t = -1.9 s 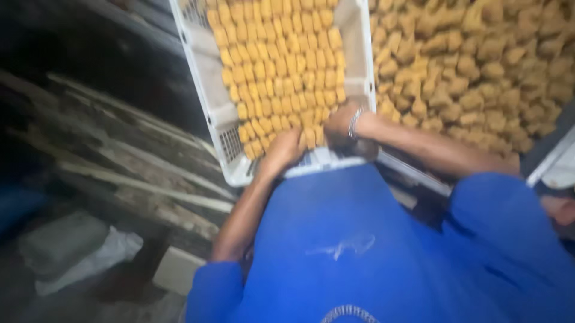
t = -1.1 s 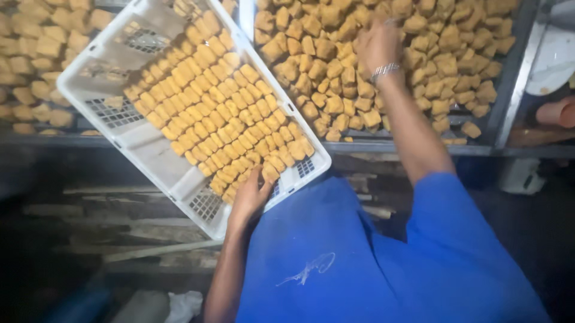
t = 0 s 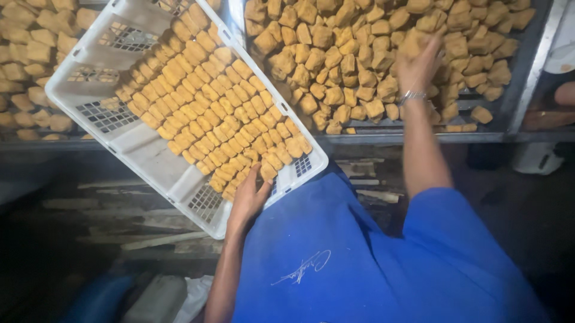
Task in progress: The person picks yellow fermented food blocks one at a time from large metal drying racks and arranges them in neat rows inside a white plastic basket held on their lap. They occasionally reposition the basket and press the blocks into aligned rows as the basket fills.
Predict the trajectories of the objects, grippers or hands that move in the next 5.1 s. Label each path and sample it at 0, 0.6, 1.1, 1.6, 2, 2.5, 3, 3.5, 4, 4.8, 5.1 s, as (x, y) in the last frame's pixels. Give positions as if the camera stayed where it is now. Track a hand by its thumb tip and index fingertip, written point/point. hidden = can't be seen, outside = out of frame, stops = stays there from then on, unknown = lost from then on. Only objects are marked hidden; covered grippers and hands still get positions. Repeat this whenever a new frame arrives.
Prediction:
bunch of yellow tofu blocks: (415, 43) (403, 39) (375, 35) (393, 37) (386, 47) (341, 35) (364, 15) (232, 127) (236, 172) (236, 178) (228, 177)
left hand: (271, 181)/(257, 163) (272, 179)/(259, 161) (270, 176)/(258, 158) (270, 170)/(257, 152) (273, 172)/(260, 154) (276, 169)/(262, 152) (275, 169)/(263, 153) (219, 170)/(204, 160) (233, 171)/(223, 168) (245, 186)/(235, 172) (239, 188)/(225, 181)
right hand: (400, 51)/(437, 27) (388, 45)/(421, 26) (365, 50)/(396, 22) (379, 48)/(414, 21) (371, 66)/(403, 31) (330, 56)/(343, 18) (351, 43)/outside (251, 142)/(233, 104) (251, 172)/(244, 164) (249, 177)/(249, 171) (240, 176)/(229, 166)

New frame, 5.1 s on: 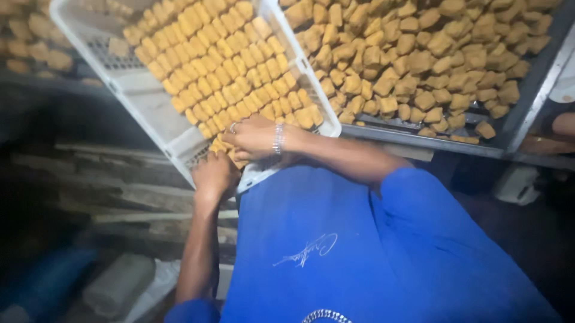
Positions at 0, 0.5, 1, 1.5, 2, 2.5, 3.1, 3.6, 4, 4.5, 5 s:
white plastic basket: (202, 65) (202, 65) (203, 66) (202, 67) (202, 67) (201, 69) (203, 70) (205, 70) (206, 75) (211, 78) (208, 65)
bunch of yellow tofu blocks: (228, 151) (239, 150) (236, 160) stops
bunch of yellow tofu blocks: hidden (411, 72) (384, 103) (385, 84) (355, 80) (356, 82) (328, 81) (344, 20) (306, 22) outside (278, 110)
left hand: (235, 166)/(220, 158) (241, 155)/(229, 150) (154, 122)/(142, 109) (164, 124)/(157, 113) (162, 124)/(156, 115) (162, 130)/(157, 121) (165, 129)/(160, 121) (169, 126)/(163, 118) (173, 123)/(165, 115) (174, 115)/(166, 106) (264, 113)/(264, 109)
right hand: (240, 152)/(229, 140) (405, 84)/(402, 73) (376, 113)/(390, 96) (377, 96)/(382, 75) (338, 92)/(363, 67) (340, 94)/(366, 69) (328, 99)/(326, 76) (325, 34)/(352, 2) (294, 49)/(308, 1) (301, 34)/outside (286, 113)/(270, 116)

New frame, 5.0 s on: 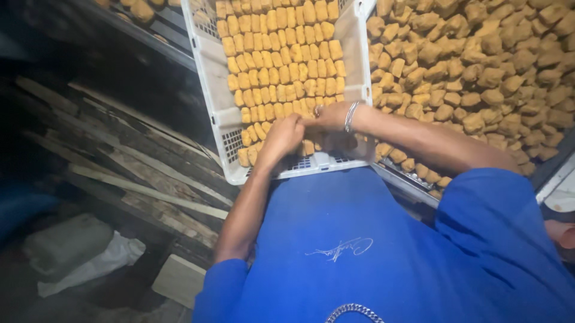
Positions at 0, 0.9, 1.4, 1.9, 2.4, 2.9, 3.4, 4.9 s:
bunch of yellow tofu blocks: (312, 126) (323, 124) (326, 121) stops
bunch of yellow tofu blocks: hidden hidden (413, 89) (393, 102) (372, 92) (413, 86) (397, 84) (385, 48)
left hand: (300, 122)/(300, 119) (297, 134)/(282, 122) stops
right hand: (318, 131)/(301, 128) (373, 67)/(368, 59) (410, 97)/(414, 88) (383, 113)/(392, 104) (358, 105)/(371, 93) (397, 90)/(421, 88) (387, 79)/(419, 78) (372, 67)/(396, 47)

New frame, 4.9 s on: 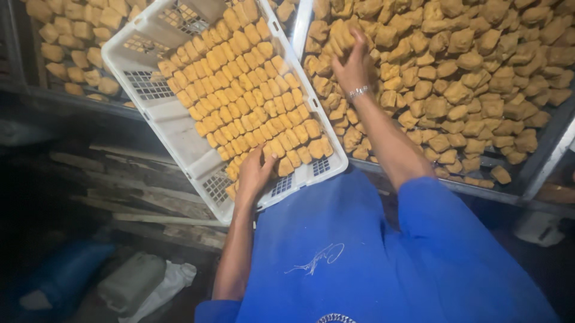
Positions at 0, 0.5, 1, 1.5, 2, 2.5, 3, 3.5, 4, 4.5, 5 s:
bunch of yellow tofu blocks: (342, 38) (320, 57) (327, 79) (355, 32) (232, 151) (253, 145) (254, 151) (259, 151) (251, 154) (248, 160) (248, 160)
bunch of yellow tofu blocks: hidden hidden hidden hidden hidden hidden hidden hidden hidden (480, 29) (452, 41)
left hand: (275, 156)/(263, 144) (274, 154)/(262, 143) (273, 154)/(261, 143) (264, 150)/(252, 139) (211, 150)/(204, 138) (240, 135)/(246, 141) (243, 152)/(240, 155) (262, 156)/(256, 144) (256, 154)/(246, 140) (175, 145)/(167, 136) (181, 145)/(172, 137)
right hand: (336, 61)/(353, 32) (321, 78)/(322, 47) (320, 96)/(321, 71) (341, 57)/(387, 6) (252, 145)/(234, 143) (267, 145)/(266, 137) (273, 153)/(279, 150) (272, 151)/(273, 145) (399, 23)/(400, 1) (470, 32)/(488, 21) (439, 45)/(463, 34)

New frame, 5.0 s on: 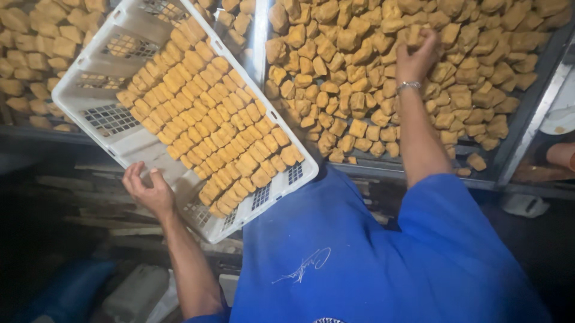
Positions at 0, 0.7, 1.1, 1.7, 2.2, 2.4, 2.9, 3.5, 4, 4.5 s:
bunch of yellow tofu blocks: (413, 35) (398, 12) (384, 36) (360, 33) (352, 12) (336, 33) (334, 22) (245, 127) (257, 125) (256, 132)
left hand: (154, 171)/(143, 164) (158, 168)/(148, 163) (159, 169)/(148, 163) (162, 168)/(151, 162) (164, 166)/(154, 161) (166, 164)/(154, 158) (172, 157)/(160, 152) (236, 136)/(226, 122) (244, 139)/(234, 127) (239, 146)/(233, 134)
right hand: (401, 40)/(423, 27) (386, 30)/(404, 2) (377, 51)/(386, 24) (357, 52)/(367, 27) (345, 41)/(348, 7) (326, 51)/(338, 18) (326, 42)/outside (265, 123)/(244, 127) (262, 114)/(266, 109) (235, 120)/(224, 107)

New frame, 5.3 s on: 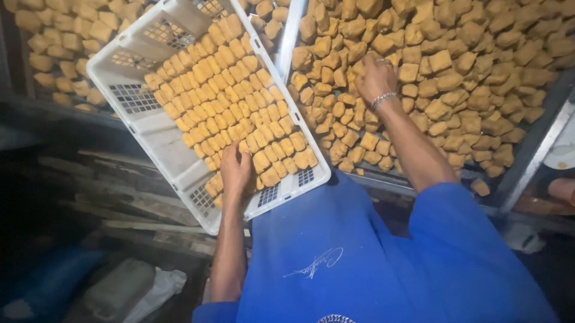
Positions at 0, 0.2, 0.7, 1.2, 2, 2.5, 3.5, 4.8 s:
bunch of yellow tofu blocks: (362, 66) (339, 76) (347, 44) (343, 50) (339, 11) (315, 49) (308, 55) (230, 132)
left hand: (245, 151)/(238, 141) (245, 150)/(237, 141) (246, 152)/(238, 141) (246, 152)/(238, 142) (248, 152)/(241, 142) (249, 153)/(241, 142) (248, 150)/(237, 139) (217, 126)/(219, 133)
right hand: (359, 75)/(364, 62) (335, 82)/(344, 68) (336, 57)/(350, 38) (331, 64)/(346, 42) (325, 29)/outside (323, 59)/(309, 50) (319, 75)/(312, 52) (232, 137)/(233, 131)

